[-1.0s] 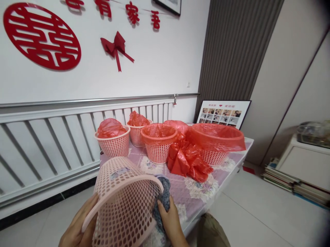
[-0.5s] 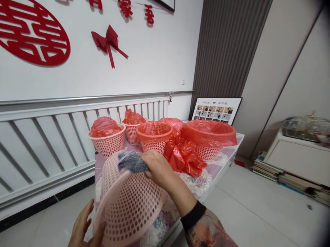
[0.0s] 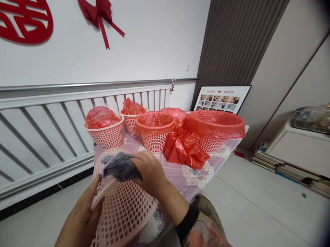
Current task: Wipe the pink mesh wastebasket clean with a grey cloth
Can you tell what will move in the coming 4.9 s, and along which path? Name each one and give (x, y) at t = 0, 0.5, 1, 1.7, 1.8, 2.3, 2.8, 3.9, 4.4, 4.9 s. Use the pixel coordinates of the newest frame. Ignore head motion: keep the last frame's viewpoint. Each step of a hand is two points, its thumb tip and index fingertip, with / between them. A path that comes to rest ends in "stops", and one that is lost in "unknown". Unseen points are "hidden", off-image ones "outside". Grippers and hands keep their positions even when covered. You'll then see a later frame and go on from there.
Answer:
pink mesh wastebasket: (124, 199) (124, 198) (124, 196) (123, 198) (124, 199) (122, 200) (126, 193) (127, 193) (128, 194) (127, 196)
grey cloth: (122, 167) (161, 187) (153, 159) (141, 160) (151, 161) (161, 193) (152, 161) (141, 164) (162, 173) (164, 198)
left hand: (100, 195)/(99, 176) (97, 200)/(96, 179) (89, 217)/(84, 199) (97, 201)/(98, 182) (98, 200)/(98, 182) (91, 205)/(91, 185) (95, 211)/(92, 192) (107, 197)/(112, 182) (105, 199)/(109, 184) (99, 200)/(103, 185)
right hand: (130, 174)/(128, 161) (159, 186)/(161, 182) (157, 169)/(156, 162) (149, 170)/(147, 162) (155, 172)/(154, 164) (157, 191)/(158, 187) (160, 171)/(154, 162) (149, 172)/(146, 166) (161, 176)/(161, 169) (160, 191)/(161, 188)

